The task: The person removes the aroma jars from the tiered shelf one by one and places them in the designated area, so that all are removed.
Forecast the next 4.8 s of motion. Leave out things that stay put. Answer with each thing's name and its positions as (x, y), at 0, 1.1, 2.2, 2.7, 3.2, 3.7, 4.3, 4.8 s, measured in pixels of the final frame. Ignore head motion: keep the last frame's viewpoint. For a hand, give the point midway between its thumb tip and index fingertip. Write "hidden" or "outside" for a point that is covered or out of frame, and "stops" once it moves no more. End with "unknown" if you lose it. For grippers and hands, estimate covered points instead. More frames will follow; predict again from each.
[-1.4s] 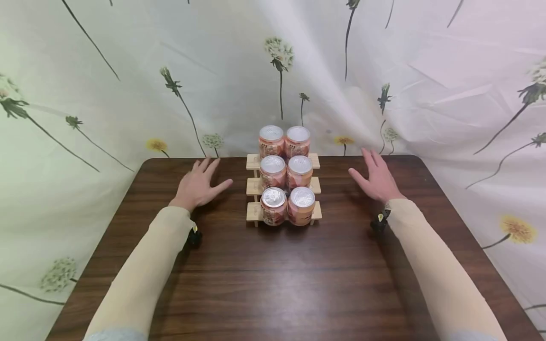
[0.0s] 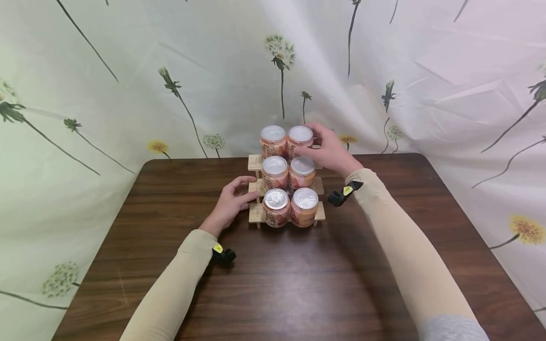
orange can with silver lid: (299, 140) (331, 138) (341, 166) (338, 174) stops
right hand: (286, 139) (318, 132) (330, 161) (326, 169) (326, 168) (316, 140) (273, 136) (262, 133)

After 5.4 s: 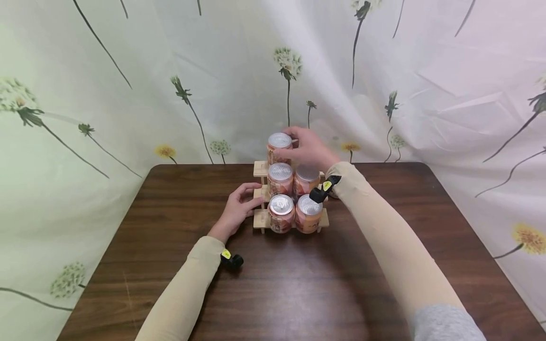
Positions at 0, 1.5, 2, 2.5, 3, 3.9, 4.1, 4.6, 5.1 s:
orange can with silver lid: (280, 148) (332, 141) (348, 147) (359, 154) (369, 159) (365, 175) (364, 177) (363, 182) (365, 182)
right hand: (266, 145) (318, 133) (336, 139) (348, 147) (358, 152) (353, 168) (352, 171) (353, 175) (354, 175)

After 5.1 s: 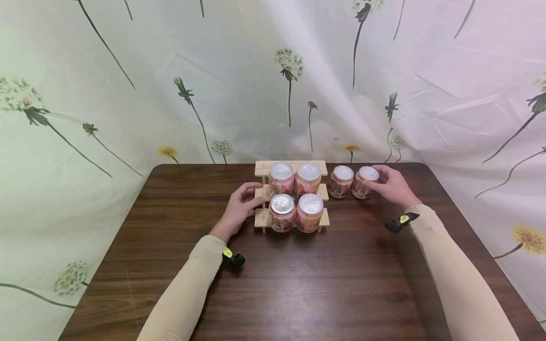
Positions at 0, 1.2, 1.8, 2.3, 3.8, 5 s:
orange can with silver lid: (308, 178) (308, 178) (308, 179) (308, 178) (336, 174) (350, 190)
right hand: (354, 175) (315, 167) (295, 174) (294, 174) (323, 163) (340, 183)

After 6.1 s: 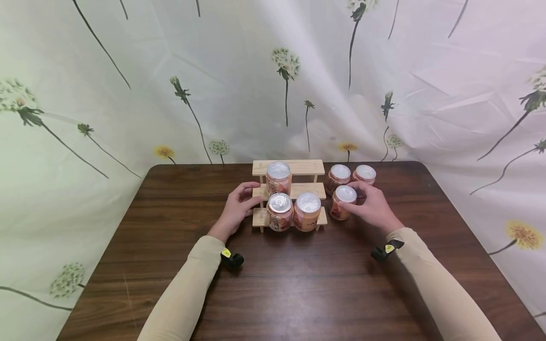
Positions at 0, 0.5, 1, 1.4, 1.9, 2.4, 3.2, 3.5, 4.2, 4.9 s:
orange can with silver lid: (278, 177) (278, 177) (278, 177) (278, 177) (278, 177) (278, 177) (279, 177) (280, 177) (281, 177) (291, 173)
right hand: (331, 197) (331, 195) (332, 191) (327, 177) (295, 170) (272, 173) (266, 174) (266, 174) (268, 175) (277, 167)

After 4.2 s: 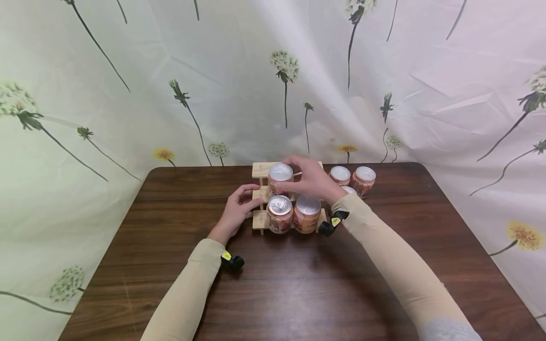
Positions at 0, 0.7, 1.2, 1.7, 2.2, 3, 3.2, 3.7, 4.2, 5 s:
orange can with silver lid: (281, 179) (291, 175) (307, 170) (322, 172) (335, 174) (357, 179) (363, 180) (375, 182) (379, 187) (373, 200)
right hand: (267, 177) (277, 169) (294, 163) (310, 164) (323, 165) (345, 172) (352, 173) (364, 175) (369, 179) (361, 194)

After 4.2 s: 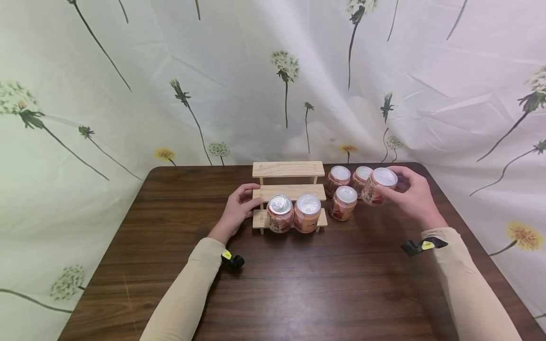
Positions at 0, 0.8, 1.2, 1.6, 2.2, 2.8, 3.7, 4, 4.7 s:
orange can with silver lid: (379, 187) (373, 200) stops
right hand: (369, 179) (361, 194) (359, 197) (359, 197) (363, 189) (334, 192) (295, 208) stops

